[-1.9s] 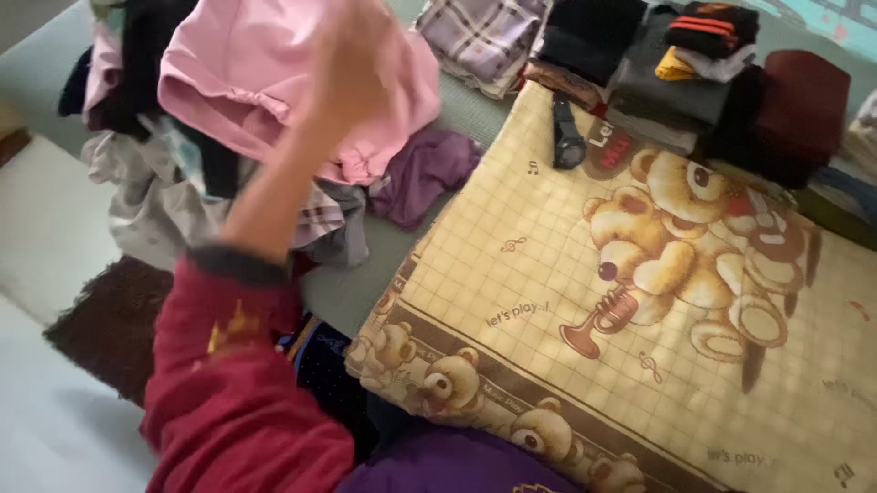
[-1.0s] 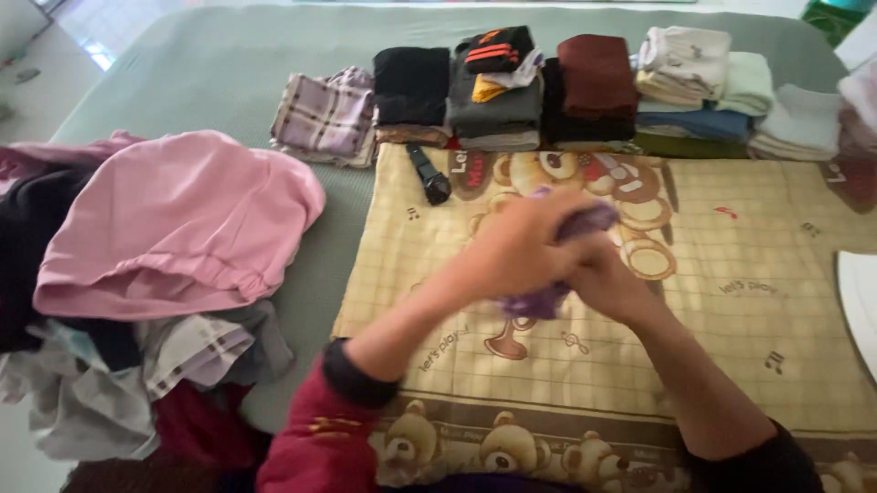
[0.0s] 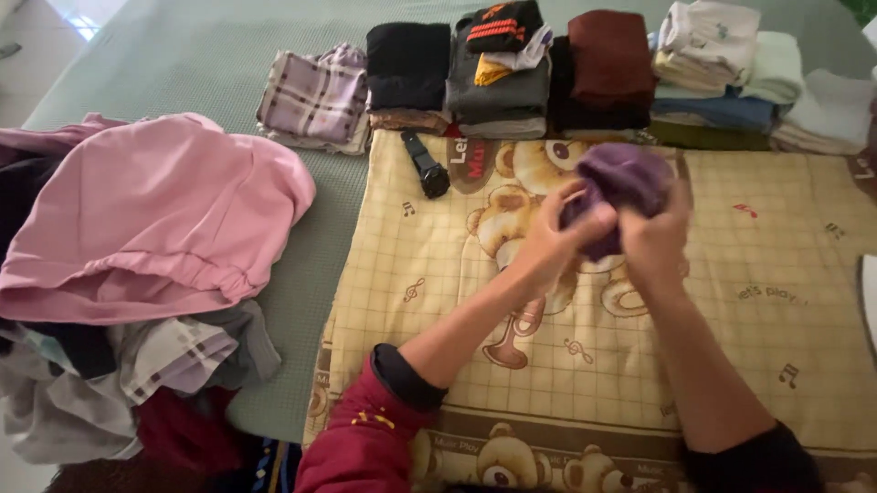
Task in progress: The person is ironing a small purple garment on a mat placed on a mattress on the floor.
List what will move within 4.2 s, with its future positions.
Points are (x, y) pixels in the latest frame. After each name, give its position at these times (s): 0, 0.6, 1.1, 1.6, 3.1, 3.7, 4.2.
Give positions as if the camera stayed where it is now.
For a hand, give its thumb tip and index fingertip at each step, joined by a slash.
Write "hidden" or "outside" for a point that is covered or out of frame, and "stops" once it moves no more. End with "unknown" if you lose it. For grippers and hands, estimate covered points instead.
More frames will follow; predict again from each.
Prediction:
small purple patterned shorts: (617, 194) (577, 224) (589, 199) (582, 209) (666, 183) (628, 217) (792, 120)
left hand: (609, 218)/(594, 183) (557, 178)/(571, 170) (564, 195)/(572, 155) (531, 163)/(549, 166) (550, 185)/(546, 174) (519, 169)/(517, 154) (632, 70)/(645, 36)
right hand: (611, 209)/(640, 191) (592, 222)/(586, 210) (588, 189)/(583, 191) (613, 204)/(623, 189) (764, 180)/(774, 170) (746, 195)/(753, 200) (836, 194)/outside

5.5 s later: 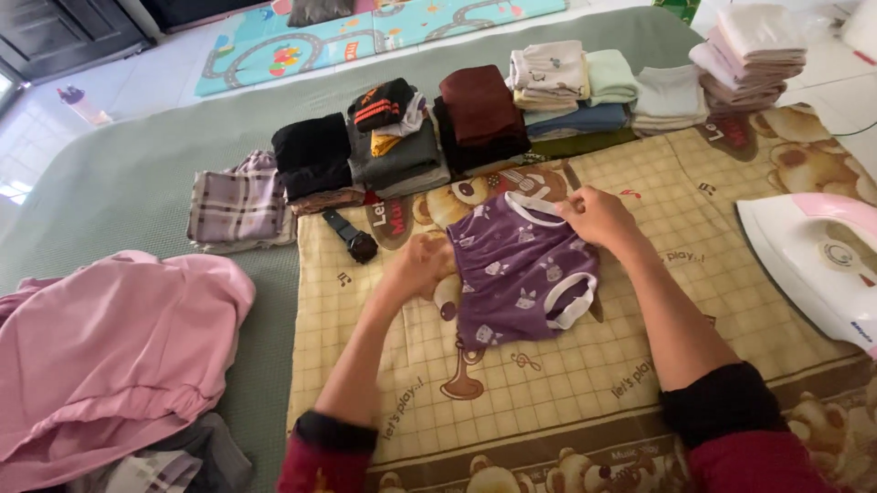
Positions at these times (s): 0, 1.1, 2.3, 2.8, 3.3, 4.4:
small purple patterned shorts: (521, 270) (488, 265) stops
pink and white iron: (817, 257) (817, 257) (797, 207) (718, 203) (520, 239) (522, 264)
left hand: (463, 253)/(440, 244) (486, 274)/(473, 242) (450, 268)/(435, 233) (451, 275)/(440, 238) (465, 301)/(433, 233) (458, 268)/(451, 234)
right hand: (561, 211)/(572, 206) (489, 258)/(488, 227) (749, 222)/(811, 200) (646, 198)/(702, 180) (495, 275)/(520, 241) (502, 325)/(504, 267)

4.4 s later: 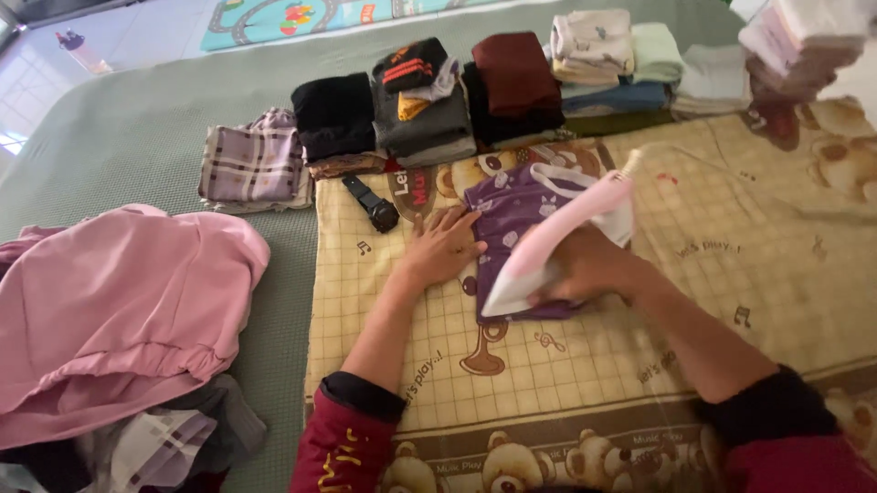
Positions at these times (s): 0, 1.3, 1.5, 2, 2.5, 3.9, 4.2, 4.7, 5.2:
small purple patterned shorts: (518, 226) (518, 226) (518, 226) (518, 226) (518, 226) (528, 236) (528, 248) stops
pink and white iron: (565, 244) (631, 202) (630, 202) (629, 200) (628, 200) (625, 198) (647, 198) (576, 260) (631, 233)
left hand: (485, 247)/(478, 211) (573, 297)/(574, 289) (567, 302)/(569, 298) (558, 307)/(556, 301) (556, 305)/(567, 307) (573, 305)/(598, 294) (487, 300)/(489, 284) (489, 273)/(487, 248) (488, 274)/(488, 250)
right hand: (530, 307)/(534, 248) (573, 250)/(598, 215) (574, 251)/(596, 213) (573, 249)/(597, 215) (570, 249)/(596, 216) (567, 248)/(598, 216) (593, 248)/(624, 217) (541, 328)/(530, 265) (582, 290)/(591, 239)

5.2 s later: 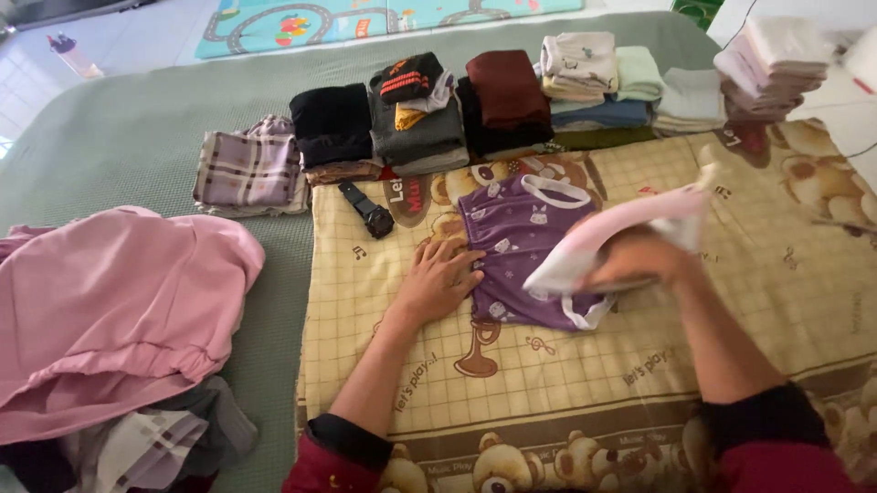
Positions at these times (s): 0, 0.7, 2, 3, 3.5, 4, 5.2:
pink and white iron: (619, 236) (626, 222) (634, 215) (596, 235) (612, 217) (563, 273) (650, 216)
left hand: (484, 276)/(483, 254) (478, 271)/(482, 254) (478, 272)/(480, 250) (475, 259)/(480, 249) (475, 259)/(480, 249) (476, 260)/(478, 248) (502, 314)/(479, 274)
right hand: (574, 292)/(581, 243) (568, 269)/(597, 235) (574, 255)/(610, 219) (540, 283)/(567, 245) (559, 264)/(587, 221) (532, 343)/(527, 280) (586, 250)/(622, 219)

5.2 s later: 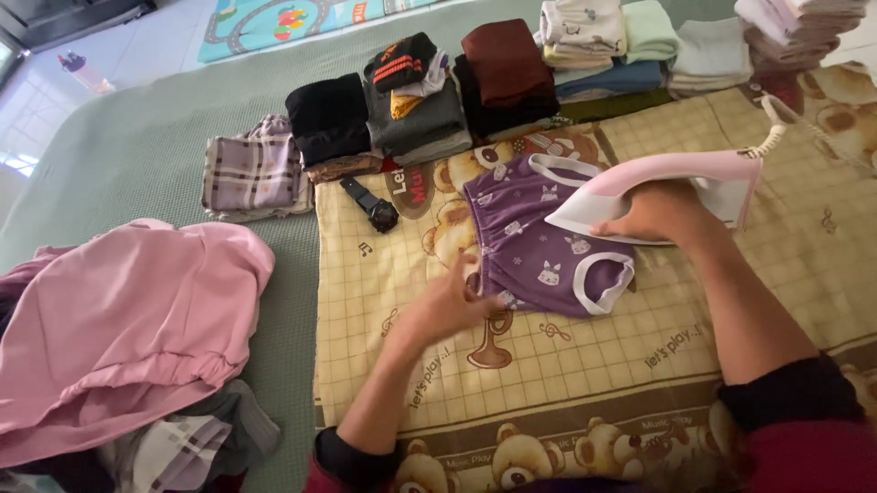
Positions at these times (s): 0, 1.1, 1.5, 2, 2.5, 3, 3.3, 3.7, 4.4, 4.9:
pink and white iron: (660, 192) (660, 192) (635, 223) (623, 224) (584, 243) (593, 232) (588, 222) (599, 215) (617, 203) (617, 194)
left hand: (502, 304)/(480, 264) (488, 310)/(489, 310) (478, 293)/(467, 283) (482, 294)/(470, 277) (482, 258)/(488, 238) stops
right hand: (593, 231)/(632, 196) (593, 232)/(626, 199) (544, 252)/(587, 223) (547, 254)/(588, 224) (537, 300)/(561, 240) (545, 289)/(569, 246) (545, 281)/(566, 232) (550, 272)/(574, 228) (564, 255)/(589, 207) (566, 246)/(597, 210)

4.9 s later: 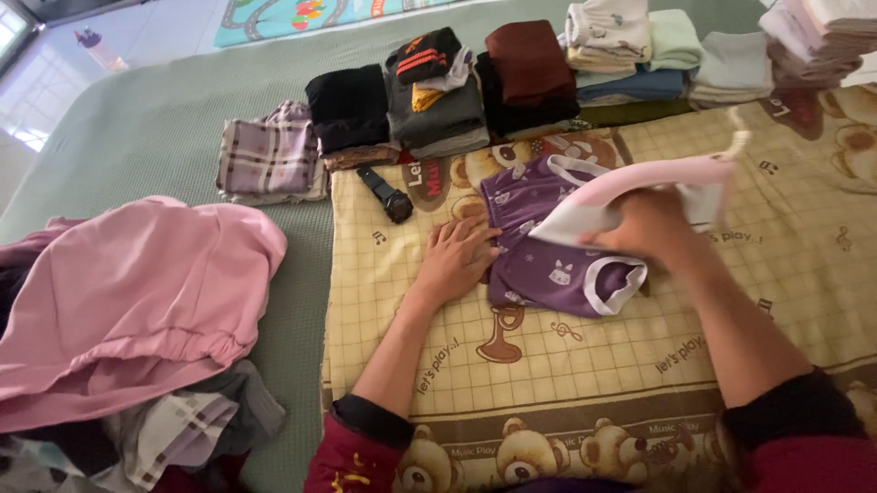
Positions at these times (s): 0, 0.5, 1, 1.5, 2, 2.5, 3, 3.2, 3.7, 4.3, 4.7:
small purple patterned shorts: (545, 249) (545, 249) (545, 249) (545, 249) (545, 249) (545, 249) (545, 249) (545, 249) (545, 249) (545, 249) (603, 241)
pink and white iron: (636, 197) (585, 232) (624, 213) (636, 200) (580, 235) (593, 229) (647, 200) (604, 225) (643, 201) (712, 196) (790, 194)
left hand: (499, 250)/(503, 231) (498, 251)/(503, 231) (499, 253)/(504, 233) (499, 251)/(502, 232) (497, 252)/(499, 233) (497, 253)/(498, 232) (496, 254)/(499, 233) (496, 256)/(499, 234) (497, 255)/(500, 234) (492, 253)/(492, 233) (492, 208)/(487, 206)
right hand: (581, 246)/(614, 212) (543, 296)/(556, 242) (571, 262)/(594, 223) (576, 248)/(609, 215) (531, 291)/(555, 248) (543, 286)/(572, 255) (581, 245)/(619, 211) (553, 284)/(572, 238) (586, 242)/(620, 209) (628, 212)/(676, 193) (691, 202)/(750, 181)

